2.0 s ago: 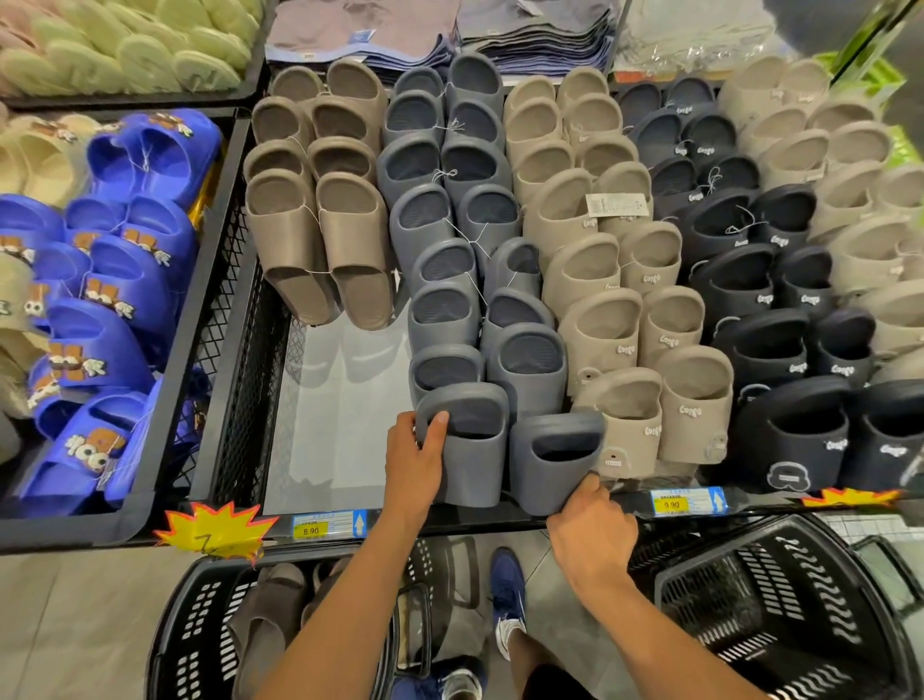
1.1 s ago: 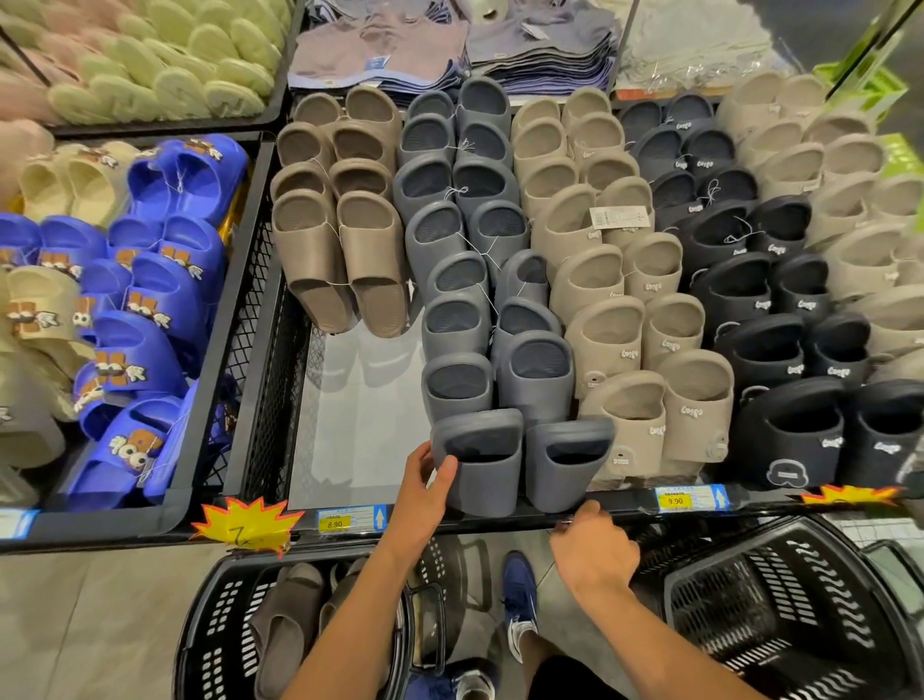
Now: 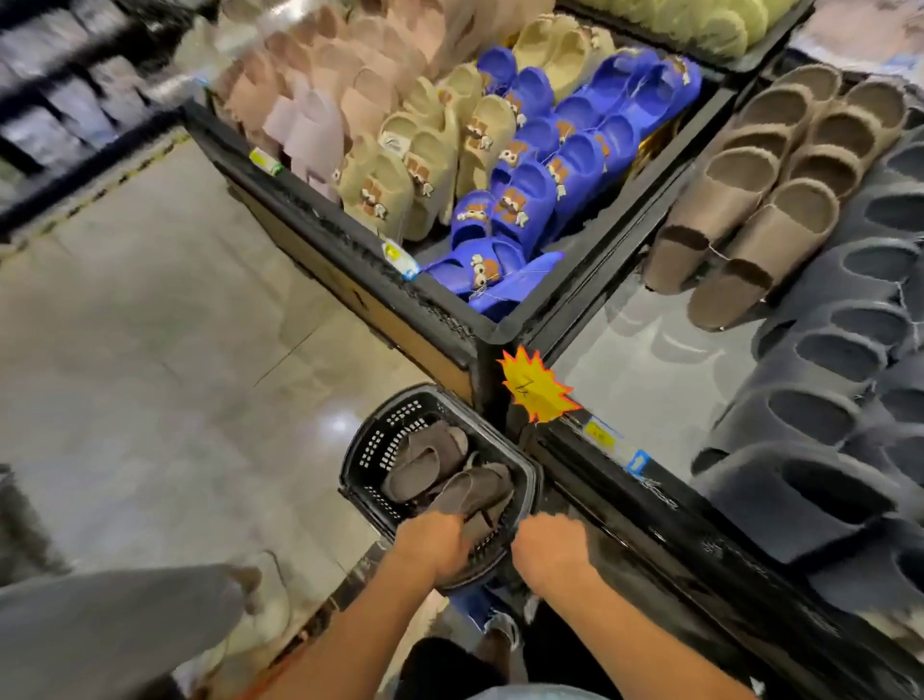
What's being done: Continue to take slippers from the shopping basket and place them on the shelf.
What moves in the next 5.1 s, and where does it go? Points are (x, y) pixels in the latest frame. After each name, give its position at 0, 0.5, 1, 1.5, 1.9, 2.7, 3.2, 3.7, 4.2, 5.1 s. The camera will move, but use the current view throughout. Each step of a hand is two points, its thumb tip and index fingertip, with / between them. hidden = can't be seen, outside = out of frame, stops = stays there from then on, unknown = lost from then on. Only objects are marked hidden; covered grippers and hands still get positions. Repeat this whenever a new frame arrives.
brown slipper: (424, 462) (424, 462) (424, 462) (437, 467) (420, 465) (413, 436) (444, 423) (441, 417) (437, 408) (509, 383)
brown slipper: (474, 495) (474, 495) (474, 495) (466, 506) (469, 500) (485, 472) (486, 531) (472, 510) (472, 506) (434, 424)
left hand: (469, 526)/(453, 521) (420, 481)/(412, 489) (416, 472)/(405, 457) (435, 469)/(416, 462) (422, 458)/(408, 471) (408, 430)/(405, 446) (434, 430)/(443, 434) (426, 423)/(437, 432) (427, 418)/(437, 418) (427, 419)/(403, 384)
right hand: (521, 534)/(526, 529) (473, 487)/(486, 492) (457, 499)/(479, 512) (461, 498)/(478, 514) (466, 490)/(487, 488) (476, 465)/(491, 456) (468, 466)/(480, 444) (492, 378)/(478, 381) (424, 396)/(440, 372) (511, 380)/(514, 360)

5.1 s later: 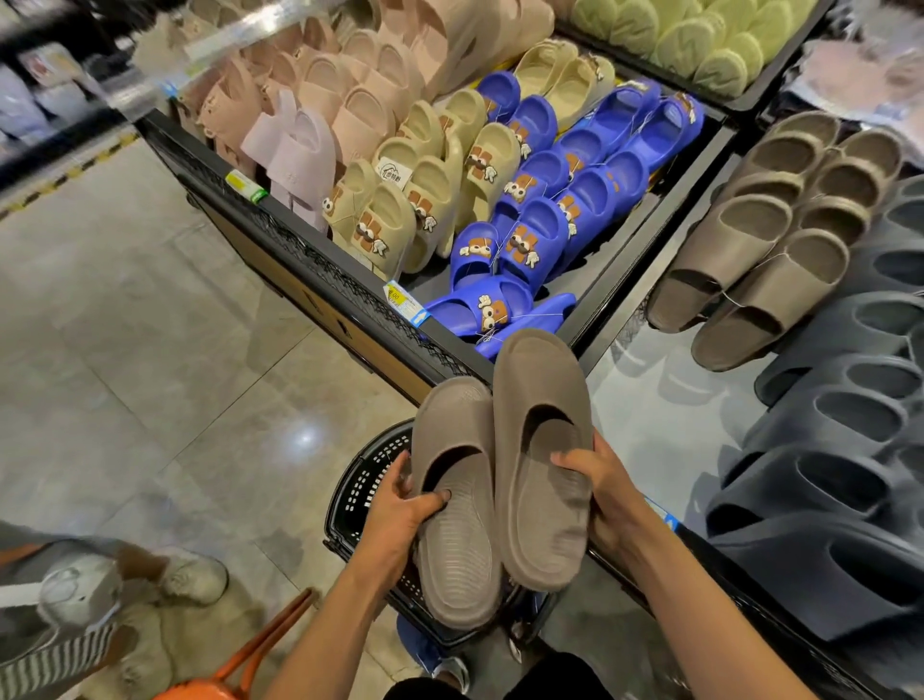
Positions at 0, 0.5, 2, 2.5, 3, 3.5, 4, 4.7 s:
brown slipper: (543, 459) (693, 469) (789, 334) (766, 333) (761, 333) stops
brown slipper: (456, 501) (581, 432) (726, 292) (712, 293) (703, 295) (706, 294) (702, 295) (700, 299)
left hand: (452, 500)/(417, 453) (561, 453)/(534, 384) (681, 313)/(670, 286) (674, 313)/(670, 284) (673, 322)/(659, 303) (680, 332)/(659, 309) (669, 345)/(652, 327) (657, 367)/(641, 369)
right hand: (551, 463)/(546, 431) (685, 477)/(699, 455) (769, 364)/(794, 355) (751, 370)/(780, 361) (772, 355)/(762, 354) (731, 367)/(758, 369) (715, 365)/(738, 390) (698, 395)/(696, 399)

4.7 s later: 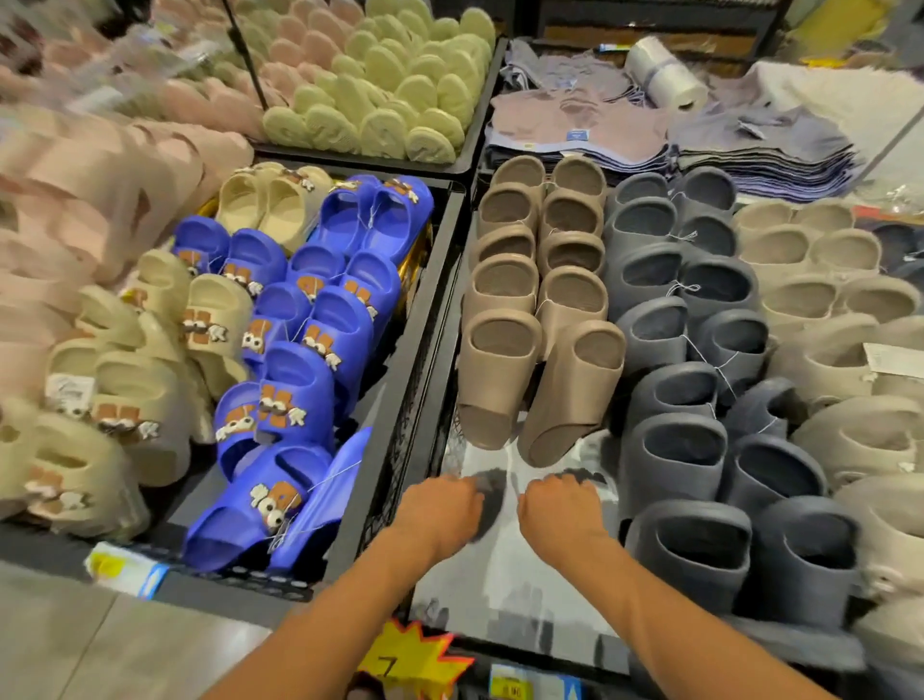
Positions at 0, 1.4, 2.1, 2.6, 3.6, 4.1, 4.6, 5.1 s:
brown slipper: hidden outside outside outside outside (437, 535) (479, 434) (493, 427)
brown slipper: hidden outside outside outside outside (568, 553) (575, 456) (571, 451)
left hand: (477, 488)/(467, 491) outside outside outside outside (428, 572)/(400, 530) (473, 471)/(446, 438) (482, 458)/(463, 424)
right hand: (535, 495)/(539, 494) outside outside outside outside (586, 599)/(614, 572) (592, 492)/(628, 462) (595, 483)/(610, 462)

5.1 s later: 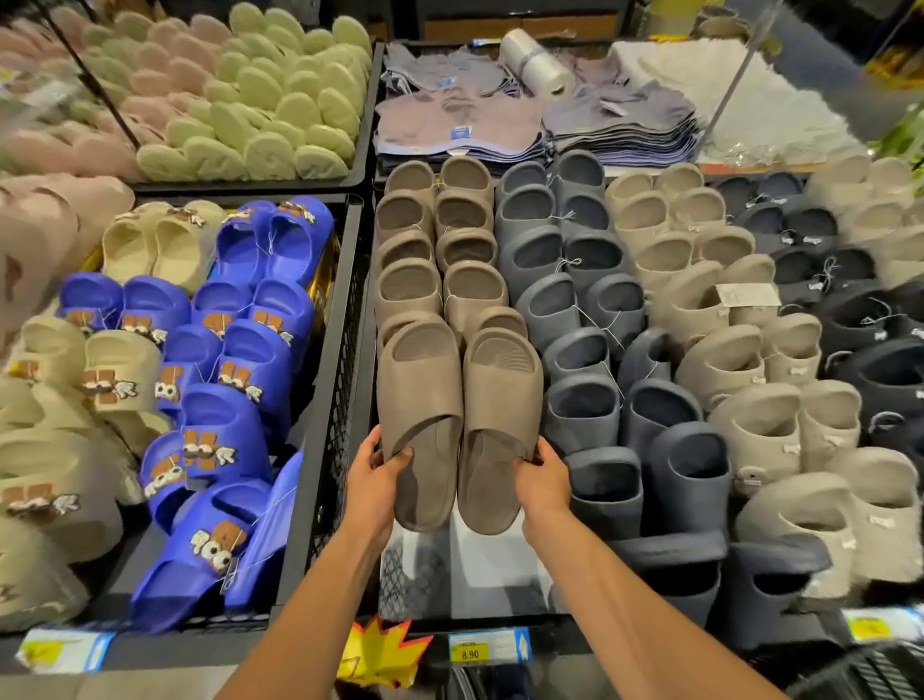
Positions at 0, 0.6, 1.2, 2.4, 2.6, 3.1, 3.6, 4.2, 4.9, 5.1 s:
brown slipper: (498, 429) (489, 422) (495, 428) (500, 399) stops
left hand: (411, 454)/(390, 426) (411, 448)/(388, 417) (409, 462)/(394, 441) (316, 578)/(308, 608) outside outside outside outside outside outside
right hand: (515, 453)/(527, 432) (512, 460)/(521, 427) (498, 471)/(511, 441) (399, 566)/(419, 559) outside/(334, 690) outside outside outside outside outside/(398, 697)

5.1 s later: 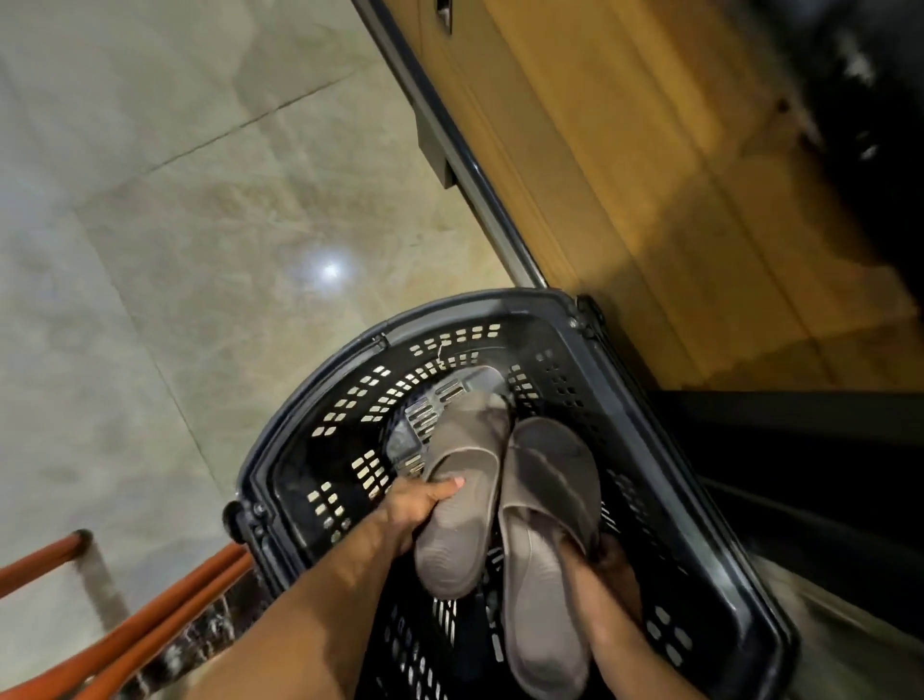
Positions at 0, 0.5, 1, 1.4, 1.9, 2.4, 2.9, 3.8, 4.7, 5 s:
brown slipper: (462, 491) outside hidden hidden hidden hidden hidden hidden hidden hidden
brown slipper: (547, 548) outside hidden hidden hidden hidden hidden hidden hidden hidden
left hand: (467, 488)/(461, 493) outside/(344, 685) unknown
right hand: (555, 531)/(574, 537) outside/(639, 690) unknown

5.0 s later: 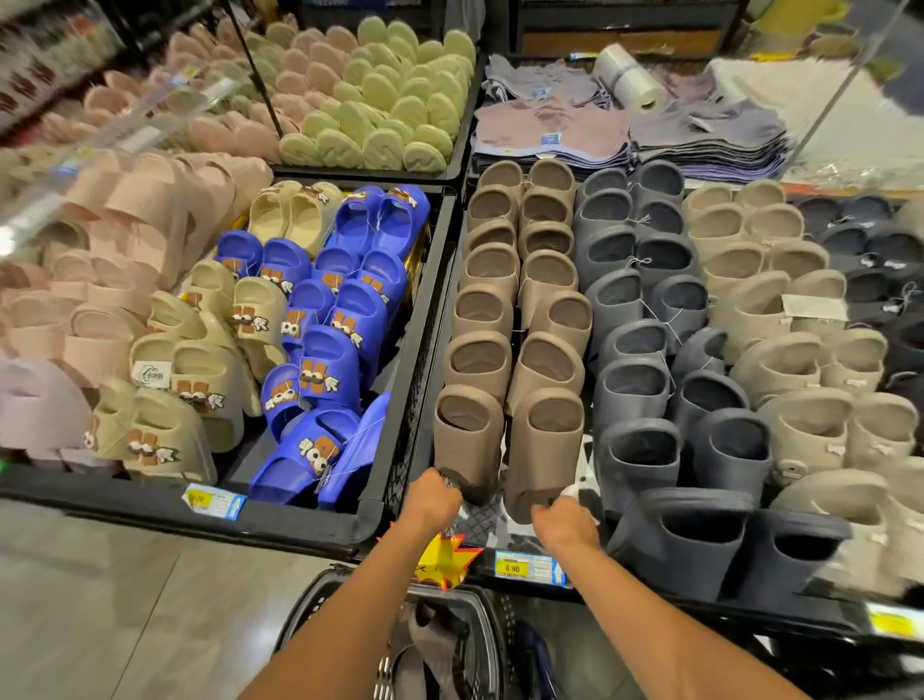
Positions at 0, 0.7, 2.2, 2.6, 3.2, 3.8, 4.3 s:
brown slipper: (409, 668) (409, 668) (410, 646) (410, 653) outside outside (310, 694)
brown slipper: (440, 645) (440, 645) hidden hidden (408, 655) (341, 699) (392, 647)
left hand: (448, 492)/(445, 491) (340, 623)/(338, 633) (409, 670)/(395, 672) (412, 659)/(396, 673) (387, 684)/outside outside outside
right hand: (539, 506)/(550, 511) (411, 607)/(417, 597) unknown

